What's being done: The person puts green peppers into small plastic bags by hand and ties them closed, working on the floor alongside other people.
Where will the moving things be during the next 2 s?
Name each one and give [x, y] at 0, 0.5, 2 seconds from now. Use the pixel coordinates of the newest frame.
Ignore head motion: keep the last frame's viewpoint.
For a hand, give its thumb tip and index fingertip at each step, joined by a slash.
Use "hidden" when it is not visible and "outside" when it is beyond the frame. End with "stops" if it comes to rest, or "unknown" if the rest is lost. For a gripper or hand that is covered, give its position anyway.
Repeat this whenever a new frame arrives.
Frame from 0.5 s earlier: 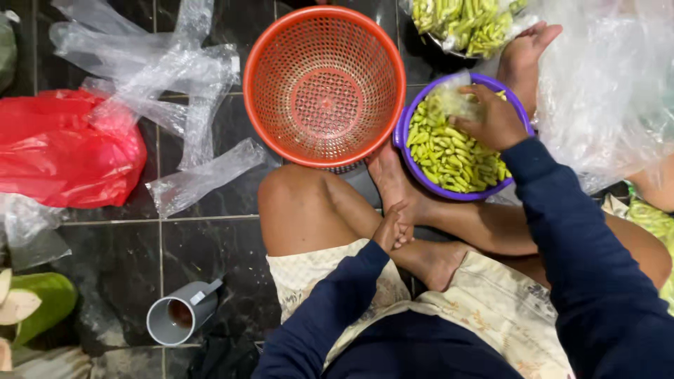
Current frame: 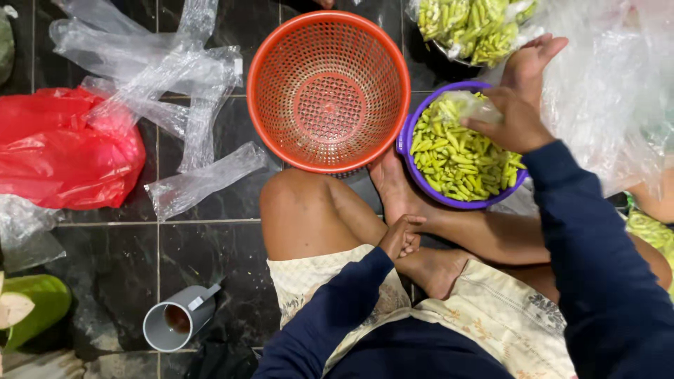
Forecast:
small clear plastic bag: [465, 107] [456, 112] [307, 119]
left hand: [408, 222]/[425, 219] [413, 224]/[427, 226] [419, 228]/[427, 241]
right hand: [466, 125]/[477, 103] [458, 124]/[462, 92] [399, 180]/[397, 144]

